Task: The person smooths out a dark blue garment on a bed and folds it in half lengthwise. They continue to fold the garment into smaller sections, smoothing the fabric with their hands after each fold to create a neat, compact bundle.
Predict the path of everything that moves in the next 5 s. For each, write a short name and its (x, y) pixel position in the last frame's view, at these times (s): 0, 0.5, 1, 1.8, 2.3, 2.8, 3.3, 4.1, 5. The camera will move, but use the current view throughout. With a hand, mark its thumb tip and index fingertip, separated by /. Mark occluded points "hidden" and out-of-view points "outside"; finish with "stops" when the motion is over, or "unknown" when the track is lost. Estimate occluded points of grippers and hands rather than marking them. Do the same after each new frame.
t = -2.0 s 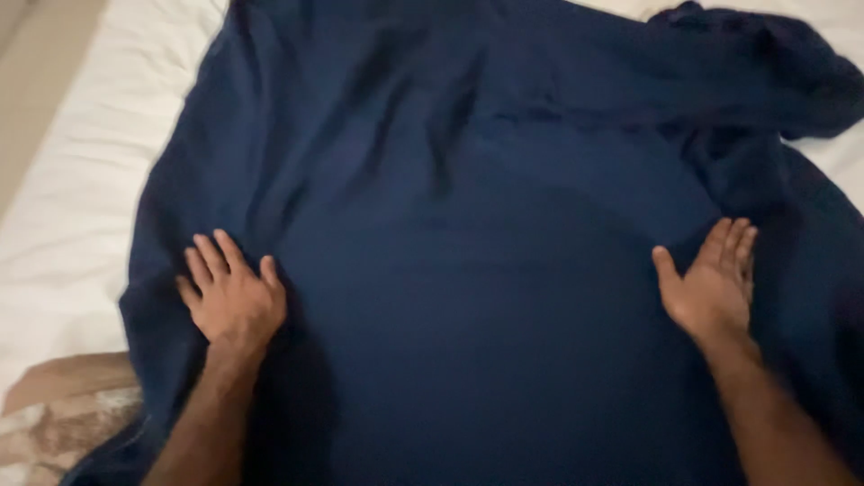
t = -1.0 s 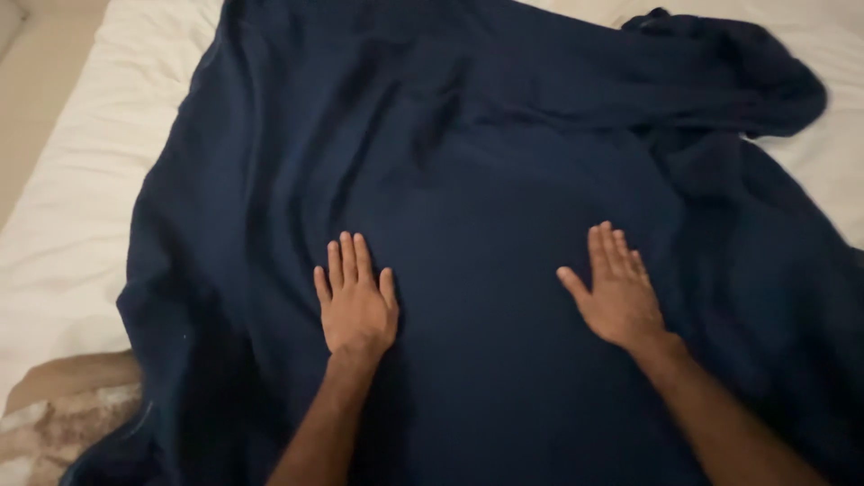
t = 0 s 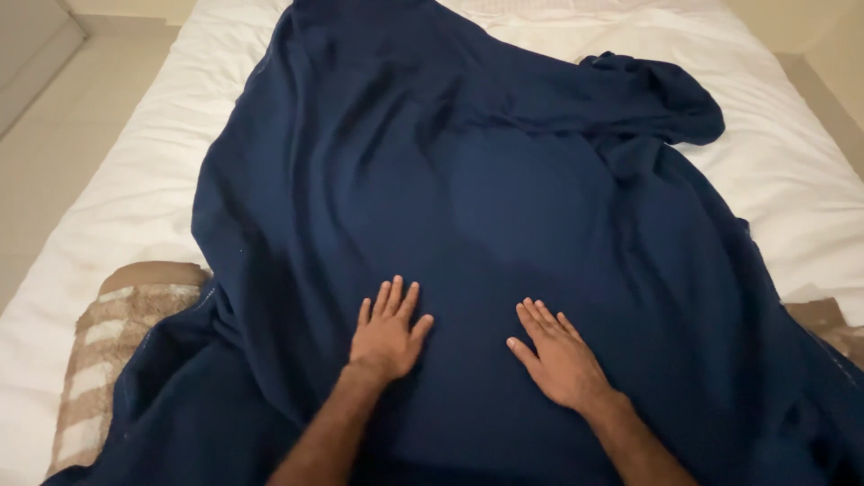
dark blue garment: (466, 254) (466, 254) (466, 254) (466, 254) (473, 248) (474, 234) (489, 268) (493, 262) (493, 262)
left hand: (431, 320)/(413, 284) (348, 320)/(324, 286) (357, 311)/(350, 276) (353, 244)/(351, 228) (352, 224)/(353, 222) (330, 218)/(331, 216) (316, 353)/(313, 341) (463, 276)/(444, 239) (367, 312)/(312, 291)
right hand: (511, 342)/(525, 305) (558, 318)/(586, 292) (588, 305)/(606, 277) (590, 270)/(587, 240) (601, 248)/(603, 245) (662, 236)/(663, 233) (755, 372)/(747, 367) (535, 298)/(532, 270) (563, 322)/(607, 301)

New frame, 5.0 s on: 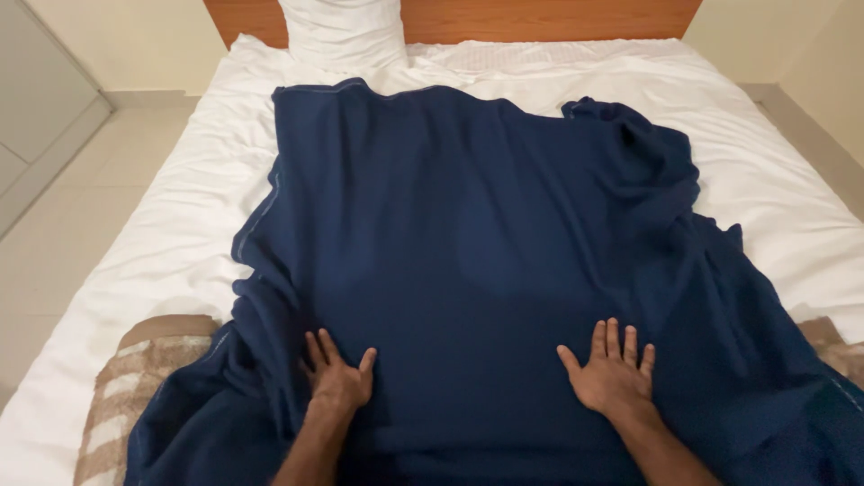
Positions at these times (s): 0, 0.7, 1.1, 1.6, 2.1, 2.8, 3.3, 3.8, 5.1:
left hand: (371, 350)/(318, 332) (428, 360)/(395, 317) (473, 408)/(454, 346) (482, 405)/(470, 349) (394, 352)/(355, 326) (443, 362)/(424, 324) (416, 342)/(377, 312) (439, 350)/(422, 319) (406, 262)/(388, 233)
right hand: (562, 346)/(604, 322) (516, 382)/(526, 327) (486, 425)/(475, 363) (488, 402)/(480, 359) (556, 351)/(582, 313) (512, 366)/(526, 326) (532, 349)/(555, 318) (503, 369)/(515, 331) (528, 283)/(548, 246)

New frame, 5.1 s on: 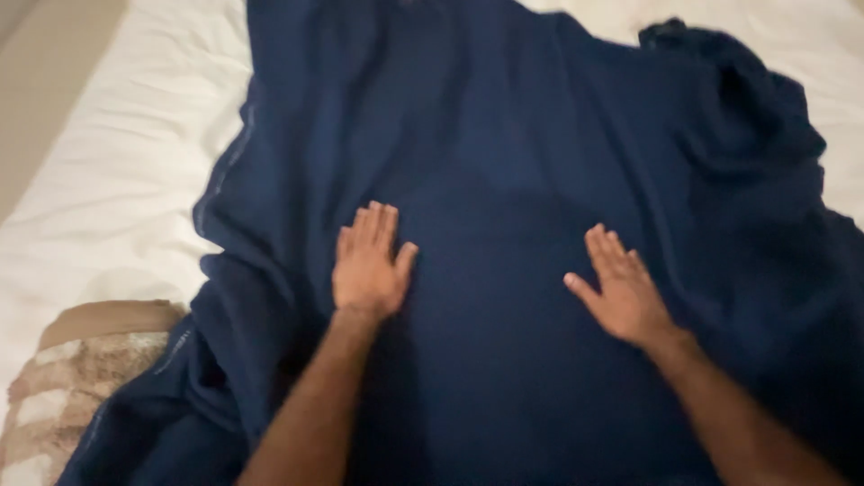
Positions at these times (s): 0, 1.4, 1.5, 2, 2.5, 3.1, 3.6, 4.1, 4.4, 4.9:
dark blue garment: (513, 263) (513, 263) (513, 263) (513, 263) (513, 263) (512, 279) (500, 282) (504, 331) (499, 339) (503, 330)
left hand: (413, 250)/(391, 209) (396, 212)/(375, 176) (372, 216)/(348, 181) (350, 274)/(313, 241) (350, 335)/(312, 302) (330, 312)/(325, 309) (279, 304)/(271, 302) (240, 454)/(195, 485) outside (494, 440)/(484, 380)
right hand: (563, 281)/(590, 235) (591, 236)/(623, 202) (607, 243)/(647, 212) (619, 278)/(663, 250) (630, 340)/(658, 304) (643, 317)/(643, 314) (716, 301)/(719, 296) (802, 414)/(788, 398) outside/(814, 458) (578, 457)/(568, 395)

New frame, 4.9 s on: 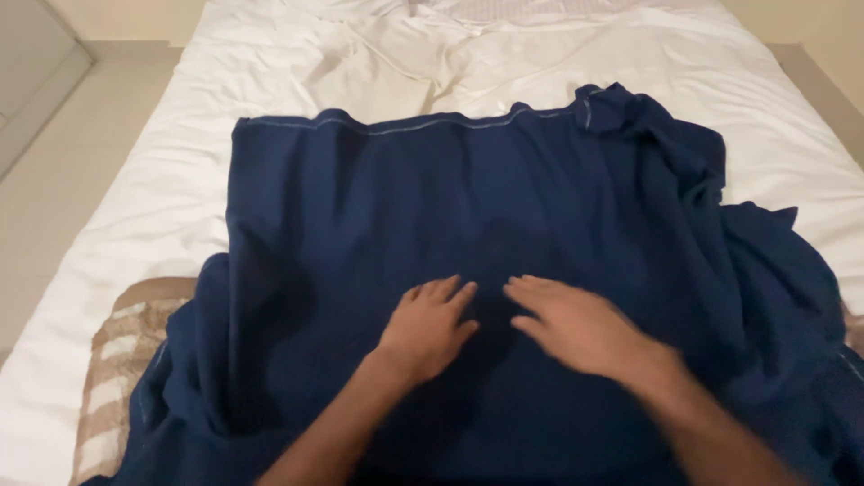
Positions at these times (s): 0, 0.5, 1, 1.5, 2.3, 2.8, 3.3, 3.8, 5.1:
left hand: (465, 326)/(458, 289) (380, 309)/(355, 284) (366, 302)/(319, 281) (466, 330)/(448, 289) (450, 316)/(436, 274) (383, 300)/(340, 276) (465, 318)/(448, 268) (387, 234)/(359, 209) (326, 203)/(299, 180)
right hand: (526, 329)/(520, 292) (560, 302)/(589, 278) (582, 301)/(629, 274) (527, 317)/(537, 286) (502, 336)/(512, 291) (547, 298)/(582, 278) (509, 327)/(517, 288) (548, 235)/(571, 202) (589, 205)/(618, 181)

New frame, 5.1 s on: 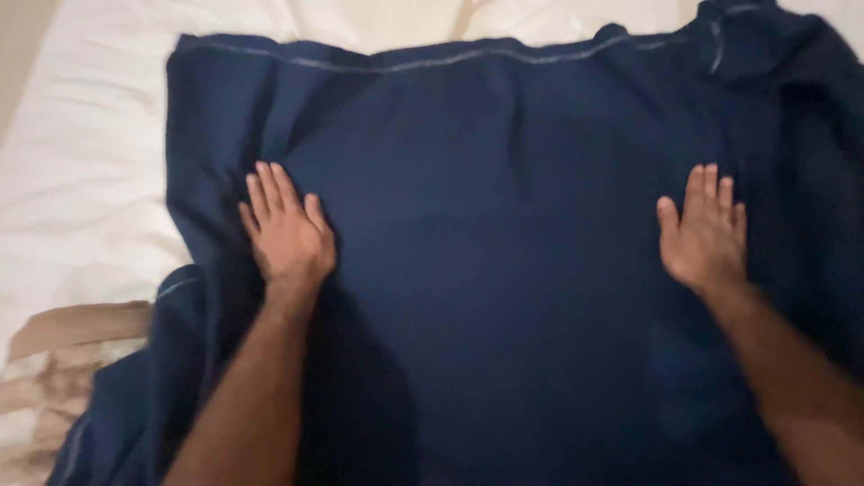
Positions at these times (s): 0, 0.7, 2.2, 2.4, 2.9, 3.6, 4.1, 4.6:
left hand: (313, 196)/(273, 163) (359, 311)/(314, 277) (431, 317)/(400, 270) (408, 309)/(361, 271) (504, 275)/(494, 225) (377, 258)/(337, 224) (386, 300)/(339, 264) (347, 324)/(341, 294)
right hand: (663, 199)/(703, 165) (629, 289)/(674, 256) (592, 317)/(614, 267) (612, 302)/(648, 259) (523, 285)/(531, 231) (604, 255)/(646, 215) (606, 307)/(646, 261) (644, 306)/(655, 273)

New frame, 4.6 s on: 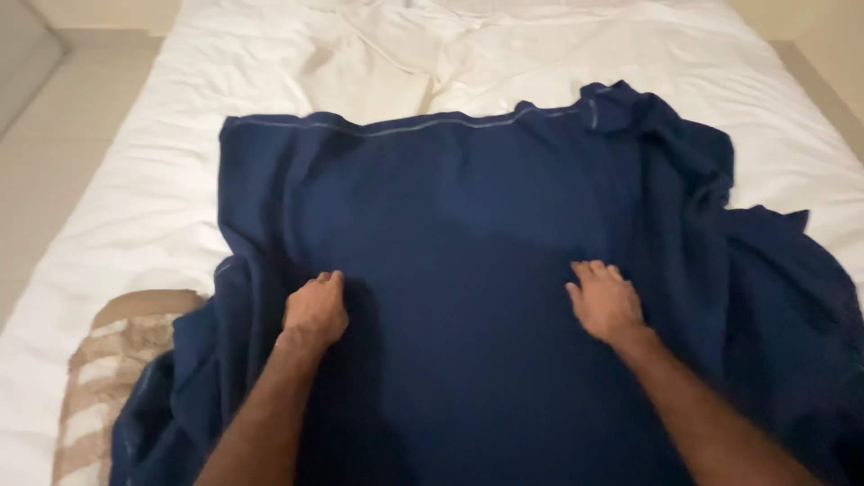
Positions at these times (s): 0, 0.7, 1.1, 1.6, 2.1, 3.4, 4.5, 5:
dark blue garment: (486, 311) (475, 283) (474, 267) (483, 323) (479, 327) (469, 300) (474, 335) (474, 335)
left hand: (336, 300)/(332, 278) (340, 277)/(336, 260) (320, 246)/(319, 244) (305, 322)/(292, 337) (327, 331)/(313, 321) (368, 230)/(338, 195) (460, 314)/(457, 272) (437, 325)/(419, 282)
right hand: (568, 282)/(578, 259) (574, 249)/(572, 247) (605, 224)/(607, 221) (623, 317)/(632, 319) (589, 338)/(614, 347) (581, 174)/(577, 142) (472, 295)/(472, 249) (470, 330)/(466, 289)

